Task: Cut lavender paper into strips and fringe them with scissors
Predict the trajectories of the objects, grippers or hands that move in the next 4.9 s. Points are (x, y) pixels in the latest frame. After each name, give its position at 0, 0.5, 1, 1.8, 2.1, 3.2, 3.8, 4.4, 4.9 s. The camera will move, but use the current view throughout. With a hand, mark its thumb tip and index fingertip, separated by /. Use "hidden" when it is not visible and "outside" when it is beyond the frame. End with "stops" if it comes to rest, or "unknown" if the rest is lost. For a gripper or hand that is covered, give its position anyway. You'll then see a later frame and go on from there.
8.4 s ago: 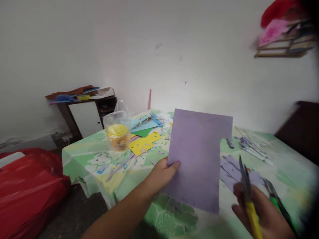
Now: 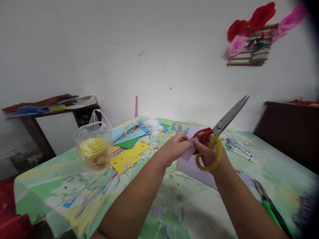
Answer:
yellow and red handled scissors: (214, 134) (212, 131) (210, 146) (205, 156) (203, 157) (199, 155) (201, 156) (202, 155) (200, 157)
small lavender paper strip: (189, 150) (189, 143) (177, 133) (180, 139) (179, 139) (174, 144) (178, 140) stops
left hand: (193, 146)/(190, 146) (197, 131)/(194, 135) (185, 131)/(187, 131) (184, 142)/(191, 149) (183, 143)/(188, 151) (184, 147)/(183, 150) (187, 145)/(185, 155) (184, 143)/(186, 149) (184, 144)/(183, 152)
right hand: (192, 141)/(199, 137) (198, 140)/(202, 133) (199, 151)/(204, 140) (195, 164)/(195, 148) (193, 165)/(193, 150) (192, 162)/(195, 154) (194, 166)/(194, 155) (194, 163)/(196, 151) (192, 165)/(195, 157)

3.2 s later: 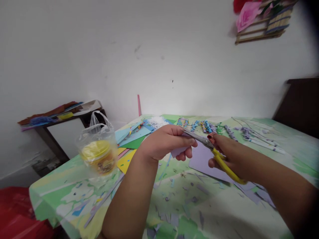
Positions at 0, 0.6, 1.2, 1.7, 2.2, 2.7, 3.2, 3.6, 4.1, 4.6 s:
yellow and red handled scissors: (214, 150) (217, 152) (219, 150) (216, 152) (215, 154) (214, 153) (216, 153) stops
small lavender paper strip: (182, 141) (188, 135) (189, 132) (186, 133) (186, 134) (188, 135) (187, 142) (182, 136) (185, 134) (182, 134)
left hand: (197, 143)/(196, 147) (199, 141)/(198, 152) (195, 138)/(198, 146) (196, 139)/(195, 148) (195, 140)/(194, 149) (195, 143)/(194, 150) (195, 150)/(197, 155) (191, 143)/(192, 150) (191, 139)/(196, 149) (191, 140)/(193, 146)

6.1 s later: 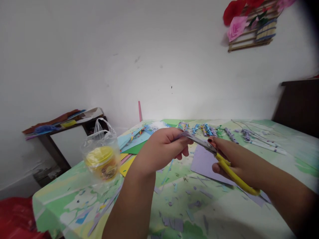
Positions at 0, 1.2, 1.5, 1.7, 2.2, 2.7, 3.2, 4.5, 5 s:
yellow and red handled scissors: (218, 155) (218, 157) (217, 157) (217, 156) (216, 157) (214, 154) (210, 149) (217, 147) (217, 151)
small lavender paper strip: (182, 135) (177, 136) (179, 136) (183, 136) (183, 138) (179, 137) (167, 131) (172, 121) (184, 132)
left hand: (186, 142)/(187, 153) (184, 143)/(185, 154) (186, 141)/(188, 154) (187, 141)/(189, 154) (187, 144)/(188, 154) (186, 144)/(187, 152) (173, 132)/(169, 144) (179, 123)/(180, 128) (190, 138)/(191, 143)
right hand: (207, 164)/(212, 156) (206, 162)/(208, 150) (206, 162)/(209, 153) (207, 161)/(209, 154) (205, 160)/(207, 151) (206, 161)/(209, 152) (207, 155)/(209, 149) (208, 153)/(209, 141) (209, 159)/(213, 154)

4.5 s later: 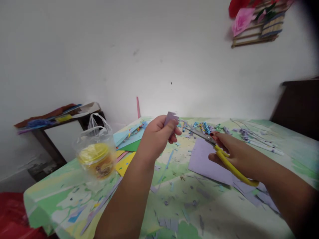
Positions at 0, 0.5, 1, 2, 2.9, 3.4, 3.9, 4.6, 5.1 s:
yellow and red handled scissors: (217, 147) (217, 152) (216, 156) (213, 161) (218, 163) (213, 170) (213, 173) (212, 169) (213, 162)
small lavender paper strip: (171, 119) (184, 131) (180, 134) (176, 138) (183, 137) (178, 140) (176, 141) stops
left hand: (179, 121)/(179, 127) (190, 137)/(190, 143) (185, 140)/(187, 148) (180, 145)/(180, 158) (185, 144)/(183, 159) (179, 146)/(176, 163) (178, 147)/(176, 163) (181, 151)/(177, 162) (186, 149)/(184, 155)
right hand: (208, 153)/(209, 141) (208, 159)/(212, 155) (205, 164)/(208, 154) (198, 167)/(202, 155) (206, 173)/(205, 153) (200, 178)/(203, 167) (198, 184)/(201, 169) (199, 174)/(204, 165) (202, 168)/(204, 154)

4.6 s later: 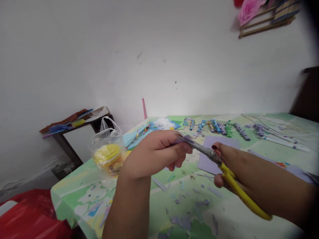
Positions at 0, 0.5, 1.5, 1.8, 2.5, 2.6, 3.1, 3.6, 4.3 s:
yellow and red handled scissors: (223, 167) (223, 159) (223, 166) (221, 164) (220, 167) (219, 167) (222, 163) (218, 166) (220, 161)
small lavender paper strip: (182, 139) (184, 141) (188, 137) (188, 138) (186, 136) (186, 136) (184, 133) (184, 134) (184, 130)
left hand: (188, 148)/(185, 160) (194, 147)/(192, 152) (189, 145)/(189, 159) (190, 146)/(191, 157) (187, 143)/(190, 155) (186, 145)/(189, 155) (188, 140)/(180, 157) (183, 145)/(185, 156) (185, 139)/(182, 152)
right hand: (208, 172)/(213, 163) (212, 166)/(213, 152) (211, 177)/(215, 168) (211, 172)/(211, 160) (208, 175)/(212, 170) (208, 174)/(212, 169) (210, 173)/(207, 158) (208, 173)/(209, 170) (208, 169)/(208, 157)

